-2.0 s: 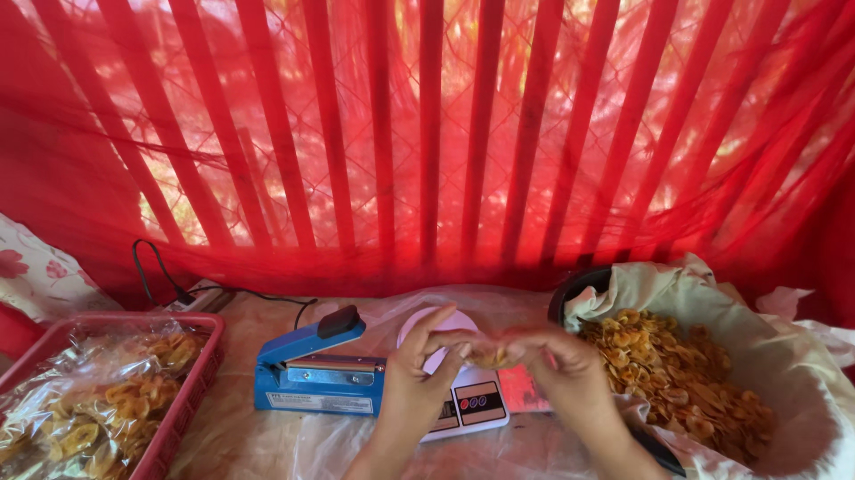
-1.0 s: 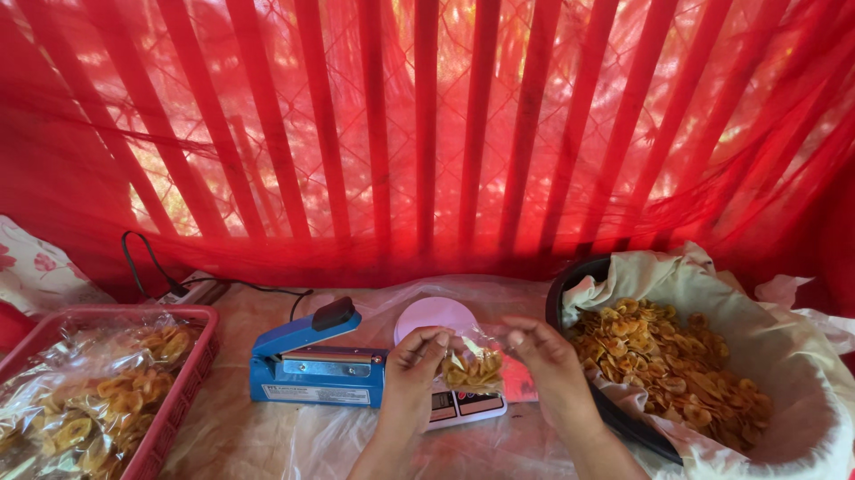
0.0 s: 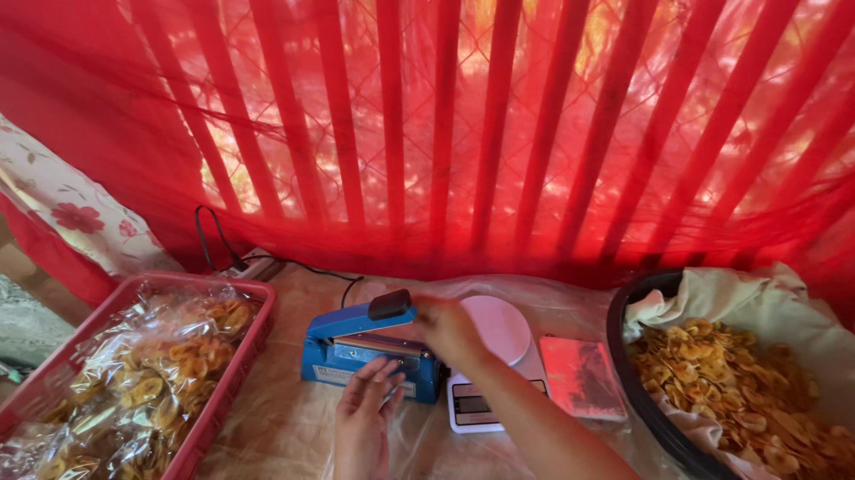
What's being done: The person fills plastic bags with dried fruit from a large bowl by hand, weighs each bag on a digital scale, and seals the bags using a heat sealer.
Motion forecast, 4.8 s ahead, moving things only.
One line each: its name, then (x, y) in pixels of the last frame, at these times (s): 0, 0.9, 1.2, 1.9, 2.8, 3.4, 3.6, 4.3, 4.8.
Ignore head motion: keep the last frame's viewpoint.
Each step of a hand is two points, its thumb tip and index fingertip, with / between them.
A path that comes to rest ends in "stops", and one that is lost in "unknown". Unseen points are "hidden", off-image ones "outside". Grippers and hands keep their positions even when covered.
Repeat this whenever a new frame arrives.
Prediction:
clear bag filled with dried fruit chips: (398, 344) (373, 341) (388, 340) (390, 345) (388, 323) (386, 323) (386, 322) (386, 346) (384, 350)
left hand: (379, 377)/(382, 362) (368, 366)/(366, 352) (376, 363)/(364, 353) (378, 363)/(363, 352) (376, 369)/(360, 355) (376, 367)/(358, 355) (376, 368)/(359, 355) (377, 362)/(360, 348) (378, 359)/(358, 353)
right hand: (416, 323)/(402, 302) (407, 367)/(381, 358) (427, 377)/(410, 364) (415, 342)/(401, 323) (420, 348)/(411, 337) (421, 350)/(412, 336) (421, 351)/(411, 335) (404, 330)/(381, 313) (416, 352)/(394, 330)

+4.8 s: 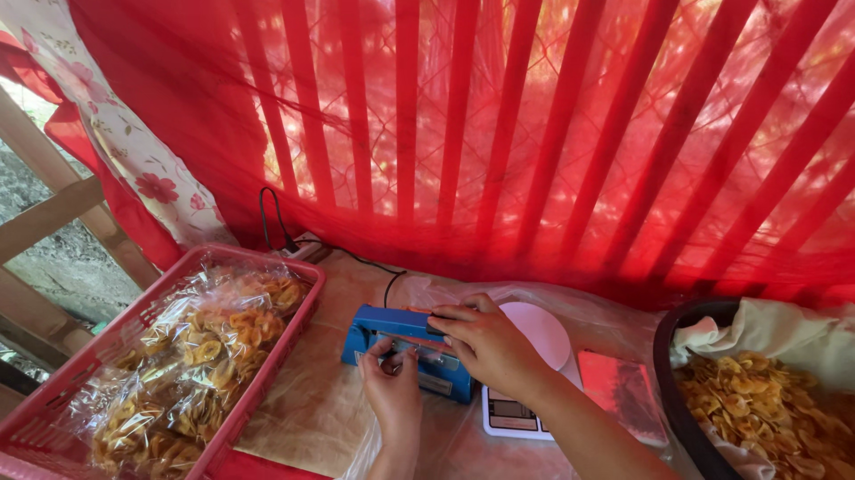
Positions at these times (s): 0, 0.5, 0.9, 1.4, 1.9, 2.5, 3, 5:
clear bag filled with dried fruit chips: (417, 341) (414, 339) (411, 312) (416, 307) (415, 308) (419, 314) (427, 352) (330, 372)
left hand: (410, 349)/(392, 341) (411, 349)/(393, 338) (410, 346)/(390, 336) (405, 348)/(379, 344) (411, 346)/(416, 358) (413, 346)/(415, 361) (414, 342)/(428, 349) (278, 298)/(288, 300)
right hand: (452, 346)/(432, 322) (451, 344)/(432, 321) (455, 350)/(436, 325) (451, 350)/(439, 329) (450, 352)/(437, 330) (453, 354)/(437, 332) (445, 336)/(431, 316) (518, 466)/(502, 432)

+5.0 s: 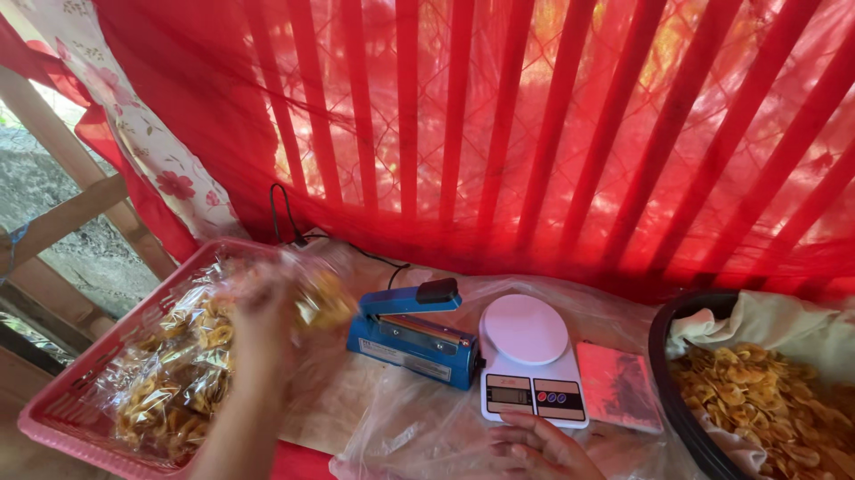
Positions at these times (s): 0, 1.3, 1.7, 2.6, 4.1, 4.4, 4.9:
clear bag filled with dried fruit chips: (315, 293) (269, 270) (283, 267) stops
left hand: (289, 282)/(298, 284) (272, 292)/(250, 275) (232, 295)/(204, 285) (327, 281)/(320, 258) (588, 400)/(590, 389) (586, 407)/(585, 385) (442, 380)/(446, 326)
right hand: (517, 449)/(502, 418) (600, 456)/(585, 432) (610, 464)/(594, 442) (638, 460)/(631, 439) (610, 424)/(603, 402) (620, 439)/(612, 417) (631, 443)/(625, 423)

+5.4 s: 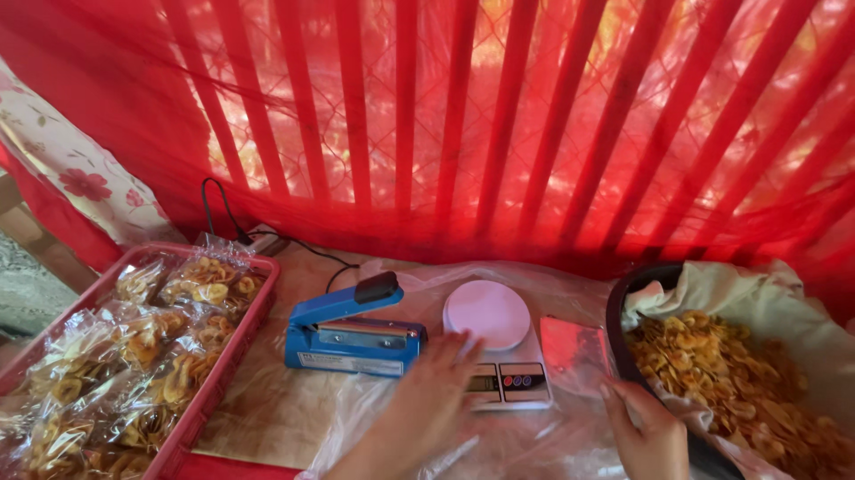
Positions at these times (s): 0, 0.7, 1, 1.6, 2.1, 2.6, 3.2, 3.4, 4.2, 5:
small clear plastic bag: (581, 367) (556, 379) (547, 376) (551, 378) (549, 385) (535, 379) (567, 348) (563, 339) (568, 338) (571, 341)
left hand: (472, 398)/(471, 338) (517, 378)/(519, 390) (510, 373)/(513, 393) (516, 371)/(509, 388) (512, 364)/(517, 369) (525, 357)/(526, 371) (546, 350)/(557, 337) (548, 330)/(560, 314) (559, 331)/(568, 317) (567, 342)/(575, 318)
right hand: (605, 394)/(608, 380) (592, 368)/(580, 364) (590, 376)/(578, 370) (590, 376)/(579, 372) (594, 371)/(592, 358) (534, 377)/(547, 365) (606, 349)/(593, 332) (665, 325)/(683, 308) (689, 371)/(692, 341) (711, 363)/(710, 347)

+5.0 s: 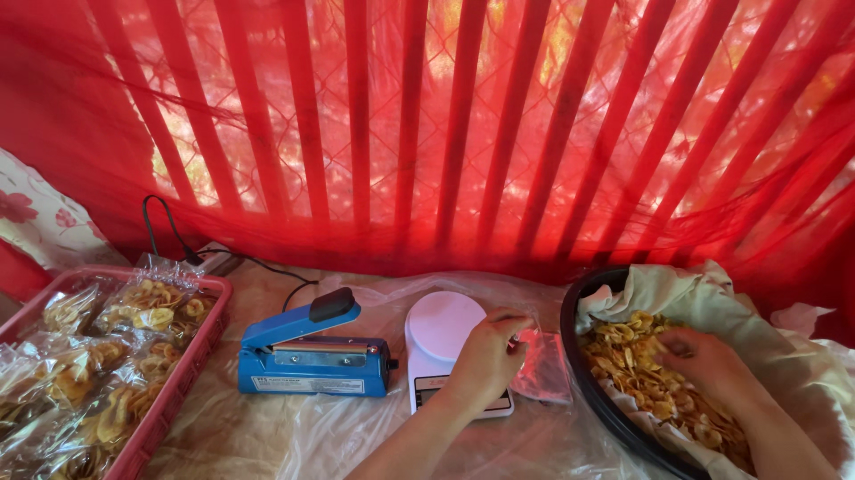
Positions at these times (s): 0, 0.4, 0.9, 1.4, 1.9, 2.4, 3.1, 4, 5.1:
small clear plastic bag: (529, 347) (531, 355) (519, 349) (522, 351) (517, 347) (509, 339) (511, 337) (467, 329) (494, 339)
handful of dried fruit chips: (664, 347) (543, 331) (541, 333) (542, 336) (534, 321) (529, 318) hidden hidden hidden
left hand: (525, 348)/(532, 324) (542, 353)/(545, 327) (526, 345)/(521, 312) (523, 352)/(525, 313) (523, 340)/(520, 306) (519, 332)/(514, 305) (515, 332)/(512, 299) (478, 325)/(472, 296) (496, 338)/(499, 305)
right hand: (658, 357)/(657, 342) (552, 322)/(541, 315) (537, 334)/(534, 331) (538, 339)/(539, 335) (531, 314)/(526, 314) (528, 315)/(519, 308) (522, 307)/(515, 282) (609, 351)/(604, 342) (623, 356)/(627, 339)

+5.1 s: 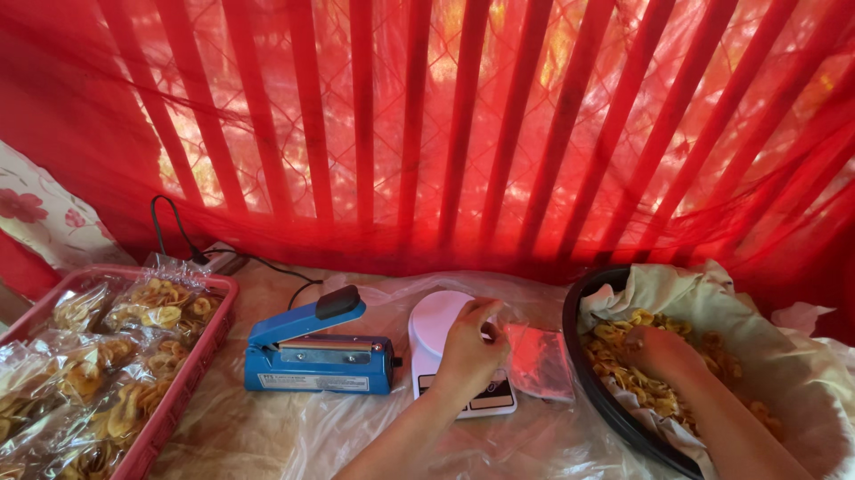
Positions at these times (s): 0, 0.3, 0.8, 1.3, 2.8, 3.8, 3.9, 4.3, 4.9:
small clear plastic bag: (500, 339) (508, 342) (523, 351) (505, 346) (522, 356) (513, 349) (513, 349) (519, 359) (512, 353)
handful of dried fruit chips: hidden (649, 332) (540, 318) hidden hidden hidden hidden hidden hidden
handful of dried fruit chips: hidden hidden hidden hidden (540, 313) (527, 333) (527, 337) (533, 344) hidden
handful of dried fruit chips: hidden hidden hidden hidden hidden hidden (644, 334) (593, 318) (526, 332)
left hand: (502, 338)/(504, 305) (510, 342)/(514, 311) (528, 347)/(529, 314) (511, 339)/(511, 311) (526, 343)/(525, 315) (515, 344)/(515, 312) (518, 346)/(517, 310) (526, 353)/(522, 316) (512, 349)/(513, 313)
right hand: (626, 358)/(630, 341) (643, 336)/(641, 331) (535, 326)/(541, 303) (621, 300)/(626, 290) (538, 327)/(540, 298) (632, 355)/(629, 334) (636, 347)/(633, 331) (600, 328)/(589, 321) (538, 333)/(522, 323)

